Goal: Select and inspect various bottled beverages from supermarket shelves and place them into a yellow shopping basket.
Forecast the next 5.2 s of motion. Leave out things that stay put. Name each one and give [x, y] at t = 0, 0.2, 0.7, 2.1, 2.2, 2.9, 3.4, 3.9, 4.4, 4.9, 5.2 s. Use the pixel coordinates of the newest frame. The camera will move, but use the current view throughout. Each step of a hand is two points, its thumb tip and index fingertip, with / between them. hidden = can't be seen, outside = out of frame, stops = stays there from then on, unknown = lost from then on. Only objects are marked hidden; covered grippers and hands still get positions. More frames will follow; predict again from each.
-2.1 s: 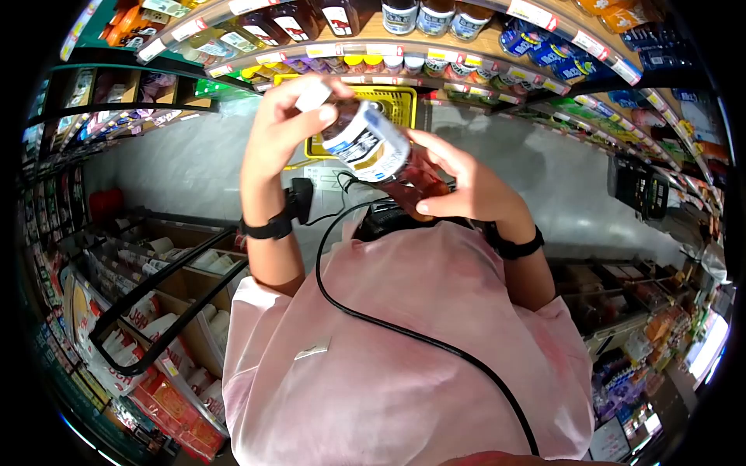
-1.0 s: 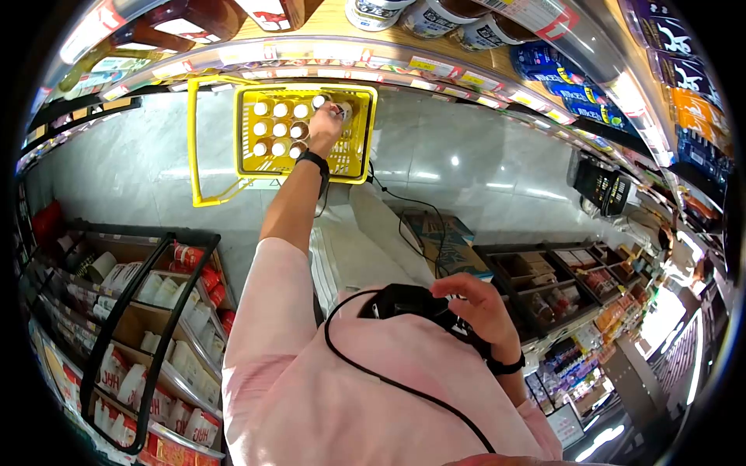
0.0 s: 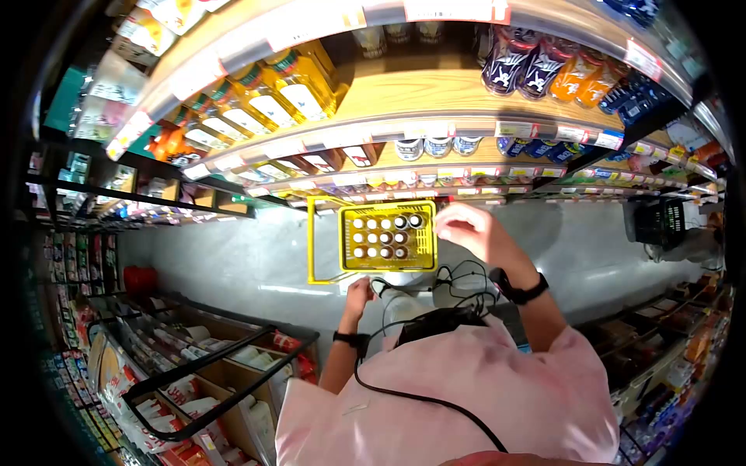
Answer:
yellow tea bottle with green neck band: [305, 84] [305, 84] [305, 84] [289, 130] [291, 189] [367, 292] [375, 297] [381, 287] [399, 280] [406, 239] [412, 232]
left hand: [366, 272]/[369, 283] [340, 290]/[346, 297] [362, 291]/[363, 297] [297, 295]/[303, 290] [261, 289]/[269, 281] [314, 219]/[343, 210] [298, 211]/[353, 203] [326, 226]/[354, 217] [377, 290]/[376, 269] [408, 243]/[408, 233] [415, 232]/[416, 226]
right hand: [443, 227]/[438, 223] [383, 242]/[395, 251] [413, 225]/[407, 233] [285, 156]/[287, 102] [288, 224]/[282, 158] [417, 343]/[386, 276] [421, 348]/[394, 275] [414, 329]/[396, 273] [428, 286]/[426, 260] [453, 289]/[452, 272] [455, 297]/[453, 284]

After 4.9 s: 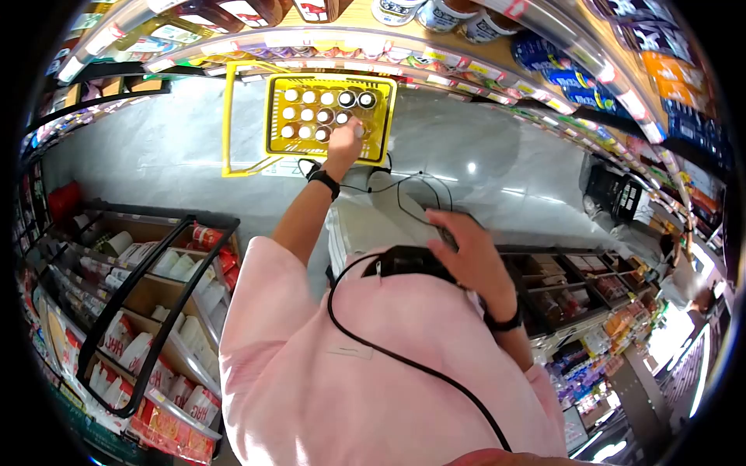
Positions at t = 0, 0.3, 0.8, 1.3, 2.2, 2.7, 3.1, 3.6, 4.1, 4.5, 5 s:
yellow tea bottle with green neck band: hidden hidden hidden hidden hidden outside [379, 421] [428, 391] [403, 390] [388, 388] [375, 385]
left hand: [358, 133]/[360, 119] [366, 115]/[367, 108] [361, 142]/[361, 133] [229, 222]/[230, 208] [266, 233]/[270, 226] [144, 348]/[117, 316] outside unknown
right hand: [435, 239]/[436, 210] [428, 240]/[427, 217] [422, 231]/[418, 213] unknown

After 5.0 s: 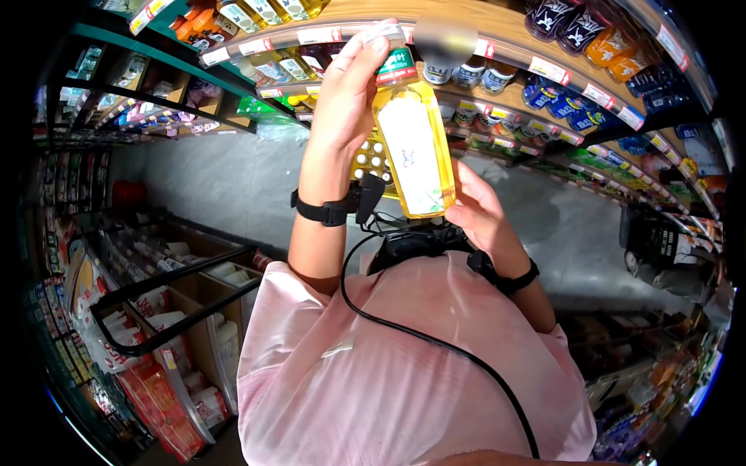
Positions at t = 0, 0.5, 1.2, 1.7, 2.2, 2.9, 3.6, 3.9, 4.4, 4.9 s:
yellow tea bottle with green neck band: [411, 132] [416, 179] [415, 178] [418, 189] stops
left hand: [383, 34]/[395, 21] [402, 175]/[400, 144] [415, 181]/[419, 174] [421, 181]/[423, 178] [361, 168]/[358, 181] [340, 201]/[347, 197] [356, 214]/[355, 217] [361, 222]/[358, 226] [377, 126]/[374, 120] [561, 10]/outside
right hand: [450, 208]/[430, 155] [443, 206]/[443, 169] [449, 207]/[446, 195] [458, 207]/[457, 203] [490, 121]/[502, 137] [551, 37]/[544, 41] unknown

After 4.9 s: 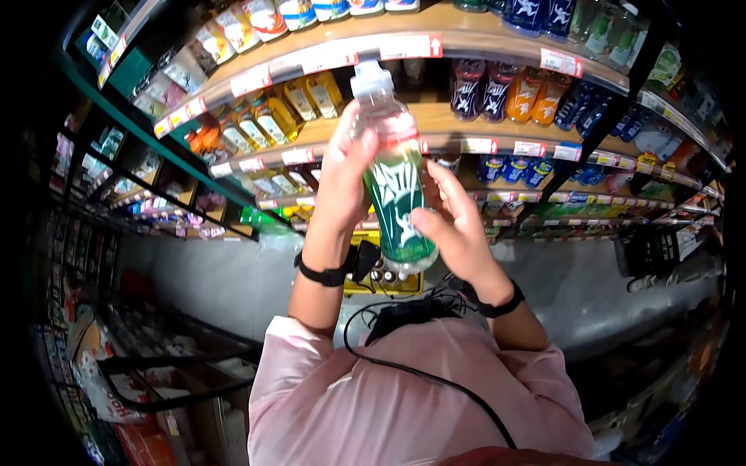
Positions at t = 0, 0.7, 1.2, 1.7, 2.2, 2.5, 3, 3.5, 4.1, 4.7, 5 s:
green-label sports drink bottle: [396, 177] [386, 160] [381, 172] [374, 179] [379, 187] [368, 190] [370, 189] [404, 184] [451, 96] outside outside
left hand: [374, 118]/[377, 86] [323, 107]/[370, 93] [318, 132]/[352, 105] [308, 135]/[347, 115] [315, 142]/[348, 122] [302, 148]/[341, 125] [297, 146]/[345, 117] [356, 137]/[363, 131] [460, 71]/[439, 38] outside outside
right hand: [411, 205]/[421, 154] [422, 237]/[411, 191] [418, 250]/[406, 203] [409, 262]/[402, 203] [392, 272]/[419, 205] [400, 274]/[409, 212] [408, 266]/[409, 207] [436, 247]/[419, 208] [503, 153]/[481, 124] [495, 4]/outside outside

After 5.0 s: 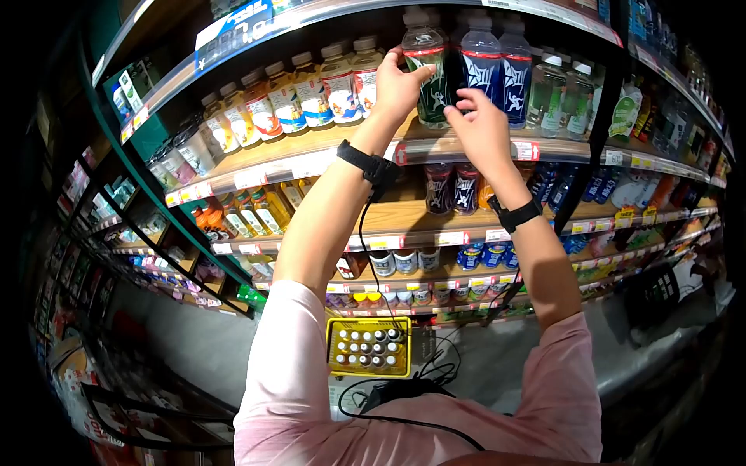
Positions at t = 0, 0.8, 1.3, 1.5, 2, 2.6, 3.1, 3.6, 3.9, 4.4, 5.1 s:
blue-label sports drink bottle: [479, 63] [478, 71] [479, 65] [487, 111] [393, 267] [334, 278] [335, 292] [337, 296] [346, 295] [364, 286] [364, 277]
left hand: [434, 64]/[416, 46] [450, 100]/[425, 93] [449, 105]/[426, 97] [448, 106]/[425, 97] [388, 239]/[389, 213] [296, 235]/[335, 227] [291, 238]/[340, 236] [296, 243]/[340, 233] [309, 241]/[334, 231] [337, 251]/[336, 222] [343, 246]/[349, 219]
right hand: [450, 105]/[463, 89] [467, 103]/[501, 82] [473, 90]/[506, 72] [480, 139]/[510, 119] [407, 305]/[428, 263] [369, 344]/[373, 288] [374, 352]/[379, 293] [380, 352]/[380, 294] [405, 344]/[383, 296] [446, 303]/[372, 313] [423, 327]/[394, 286]

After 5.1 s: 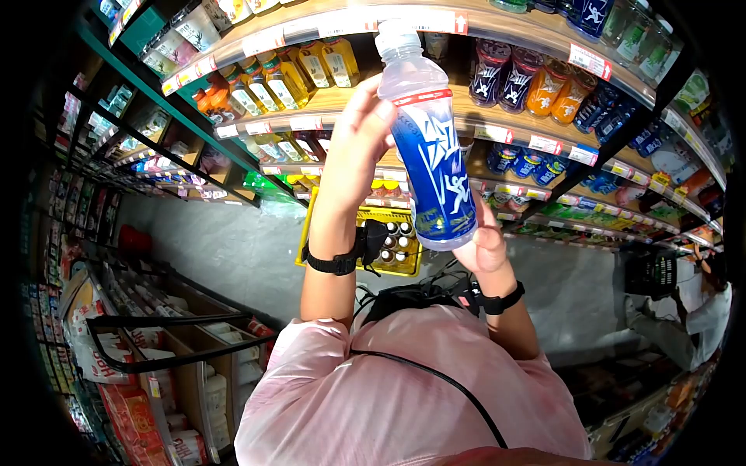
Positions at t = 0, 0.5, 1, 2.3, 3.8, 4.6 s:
blue-label sports drink bottle: [427, 146] [444, 128] [554, 32] outside stops
blue-label sports drink bottle: [591, 15] [591, 15] [591, 15] outside [528, 109] [393, 169]
left hand: [396, 102]/[401, 73] [463, 136]/[435, 76] [505, 92]/[495, 70] [360, 296]/[365, 292] [356, 186]/[366, 177] [341, 106]/[371, 106]
right hand: [480, 228]/[442, 170] [465, 198]/[487, 135] [552, 35]/[559, 25] outside [561, 87]/[595, 14] [416, 233]/[421, 169]

